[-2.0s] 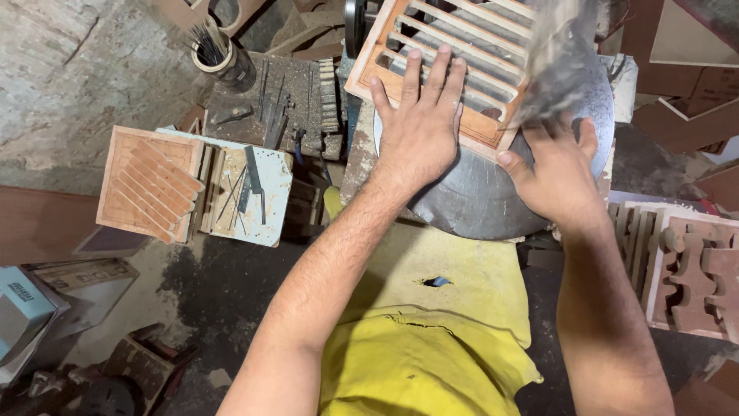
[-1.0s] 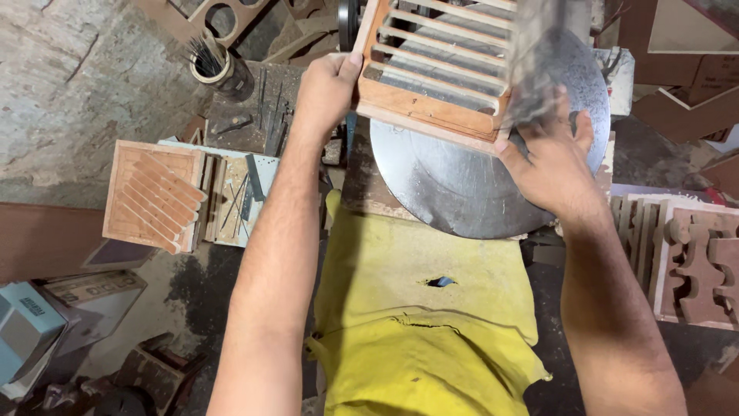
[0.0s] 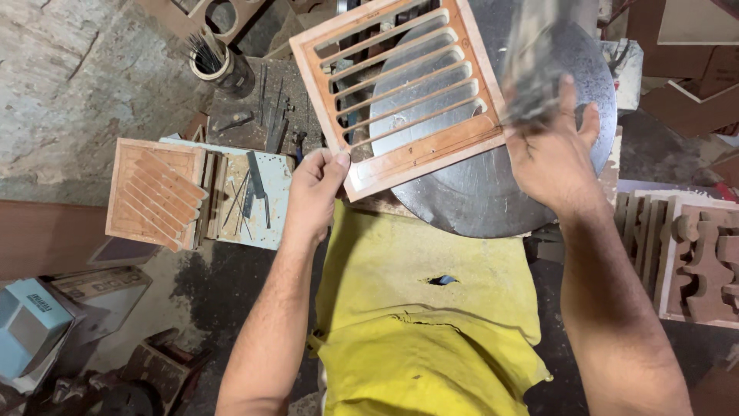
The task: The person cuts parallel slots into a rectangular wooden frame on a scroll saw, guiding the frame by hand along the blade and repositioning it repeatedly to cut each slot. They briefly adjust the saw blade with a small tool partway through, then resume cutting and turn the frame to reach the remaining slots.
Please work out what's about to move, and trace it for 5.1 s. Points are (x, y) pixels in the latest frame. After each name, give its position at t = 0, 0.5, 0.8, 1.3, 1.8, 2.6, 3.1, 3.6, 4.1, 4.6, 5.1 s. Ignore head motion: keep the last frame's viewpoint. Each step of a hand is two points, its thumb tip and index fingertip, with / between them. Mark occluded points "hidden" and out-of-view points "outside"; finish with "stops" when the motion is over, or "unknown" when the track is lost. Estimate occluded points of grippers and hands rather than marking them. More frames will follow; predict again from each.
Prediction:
slotted wooden frame: (401, 91) (393, 122) (395, 148) (405, 175) (411, 186) (413, 170) (408, 172) (415, 168) (415, 163) (414, 154) (408, 153)
left hand: (343, 155)/(345, 171) (369, 209)/(373, 214) (393, 238)/(397, 242) (427, 268)/(433, 297) (484, 163)/(478, 101) (476, 132)/(479, 77) (474, 135)/(477, 82) (477, 129)/(476, 74) (477, 123)/(478, 69) (478, 120)/(482, 63) (478, 115)/(481, 59)
right hand: (509, 131)/(504, 115) (515, 123)/(508, 98) (518, 124)/(517, 79) (516, 115)/(518, 75) (509, 119)/(544, 54) (517, 104)/(535, 67) (463, 291)/(499, 202) (467, 281)/(502, 192) (471, 278)/(504, 188) (472, 270)/(503, 184) (468, 267)/(502, 181)

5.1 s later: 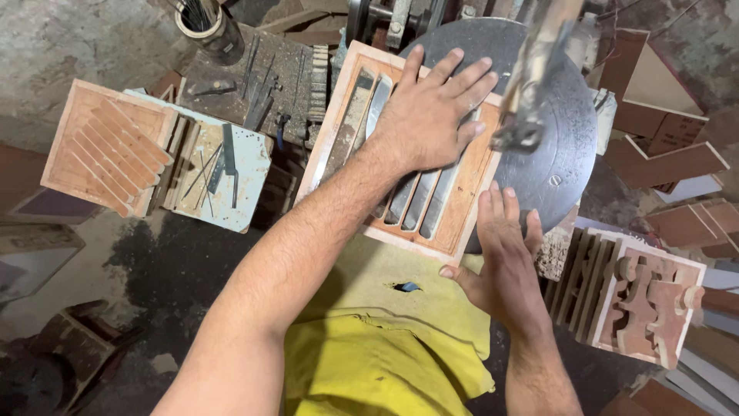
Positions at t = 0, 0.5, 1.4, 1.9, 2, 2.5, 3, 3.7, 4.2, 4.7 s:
slotted wooden frame: (401, 153) (408, 150) (415, 144) (418, 138) (412, 136) (417, 130) (420, 127) (419, 117) (414, 130) (422, 120)
left hand: (476, 127)/(488, 73) (478, 123)/(489, 70) (482, 114)/(493, 60) (485, 110)/(496, 56) (486, 109)/(498, 54) (490, 108)/(501, 56) (493, 106)/(505, 57) (494, 95)/(508, 46) (493, 110)/(503, 63) (492, 96)/(501, 50)
right hand: (441, 275)/(489, 196) (447, 271)/(493, 190) (456, 264)/(499, 181) (459, 261)/(503, 178) (458, 260)/(503, 179) (458, 258)/(503, 174) (459, 258)/(503, 174) (459, 246)/(506, 162) (454, 261)/(503, 180) (458, 243)/(505, 162)

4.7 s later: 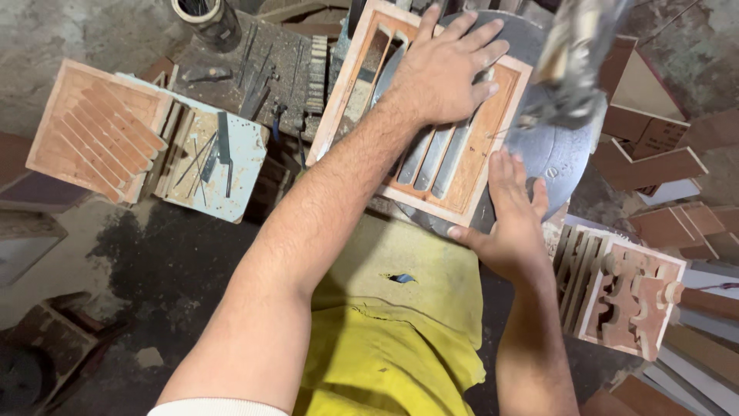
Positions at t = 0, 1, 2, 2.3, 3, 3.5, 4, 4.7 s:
slotted wooden frame: (420, 112) (408, 122) (415, 126) (414, 124) (429, 127) (441, 116) (448, 120) (445, 84)
narrow wooden strip: hidden hidden hidden hidden (276, 108) (129, 122) (123, 111) (141, 97)
left hand: (489, 90)/(500, 45) (326, 140)/(335, 148) (410, 227)/(403, 204) (452, 221)/(443, 196) (268, 164)/(254, 156) (157, 121)/(145, 130) (164, 114)/(152, 126) (444, 187)/(451, 142)
right hand: (452, 234)/(501, 156) (429, 225)/(461, 169) (459, 224)/(470, 202) (455, 223)/(467, 202) (463, 222)/(473, 199) (469, 216)/(484, 186) (471, 219)/(492, 189) (451, 196)/(490, 163)

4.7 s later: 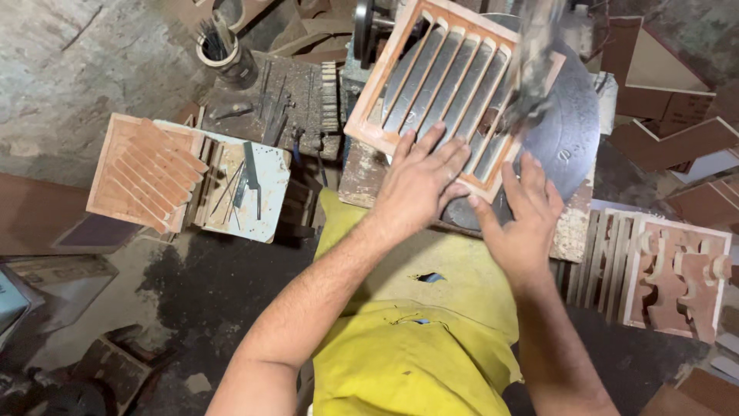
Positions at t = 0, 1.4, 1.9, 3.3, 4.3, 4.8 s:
slotted wooden frame: (453, 95) (497, 53) (502, 57) (442, 67) (446, 59) (445, 56)
left hand: (465, 192)/(466, 148) (460, 140)/(484, 102) (463, 135)/(485, 101) (474, 158)/(467, 113) (477, 148)/(471, 103) (477, 149)/(468, 105)
right hand: (473, 200)/(508, 163) (466, 165)/(519, 123) (465, 161)/(514, 125) (491, 163)/(511, 124) (492, 154)/(512, 112) (486, 171)/(507, 139)

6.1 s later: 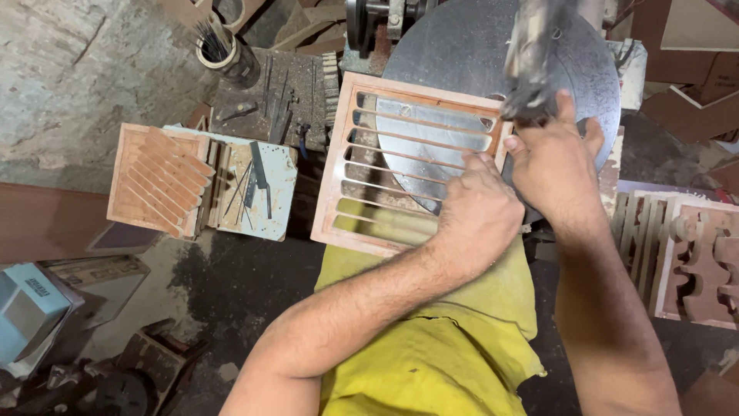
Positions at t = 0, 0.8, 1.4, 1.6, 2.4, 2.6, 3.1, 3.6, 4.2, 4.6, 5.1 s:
slotted wooden frame: (416, 171) (416, 165) (396, 129) (412, 66) (503, 63) (489, 58) (492, 50) (559, 56) (555, 46) (550, 46) (591, 67)
left hand: (492, 199)/(482, 158) (500, 195)/(485, 166) (462, 190)/(458, 144) (431, 156)/(440, 116) (420, 117)/(450, 106) (387, 102)/(428, 95) (461, 170)/(432, 121) (492, 165)/(467, 89) (504, 159)/(478, 90) (507, 157)/(475, 88) (490, 154)/(493, 79)
right hand: (510, 142)/(513, 132) (512, 135)/(514, 90) (493, 148)/(516, 110) (484, 155)/(514, 120) (463, 189)/(475, 182) (570, 147)/(597, 112) (510, 165)/(537, 123) (516, 164)/(534, 134) (526, 151)/(543, 120) (527, 146)/(544, 118) (513, 155)/(542, 134)

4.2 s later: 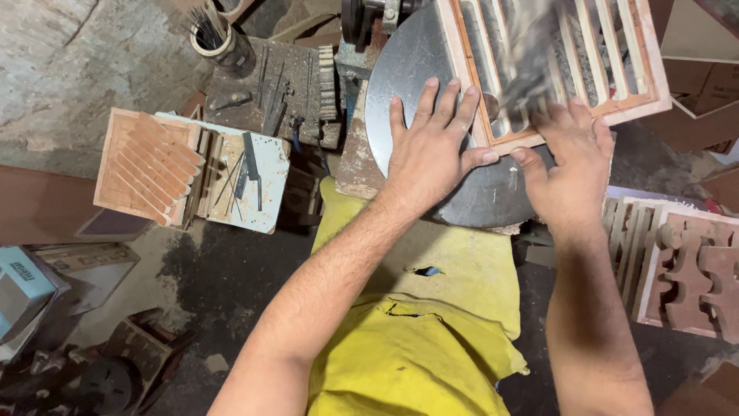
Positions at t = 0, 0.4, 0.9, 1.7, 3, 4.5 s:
slotted wooden frame: (550, 49) (544, 49) (584, 72) (585, 71) (591, 59) (555, 204)
left hand: (495, 160)/(472, 90) (498, 159)/(469, 87) (481, 154)/(488, 79) (478, 126)/(491, 67) (476, 113)/(477, 64) (488, 92)/(494, 46)
right hand: (518, 153)/(535, 123) (519, 148)/(537, 120) (504, 157)/(534, 137) (508, 149)/(536, 129) (640, 129)/(686, 102) (472, 273)/(457, 270)

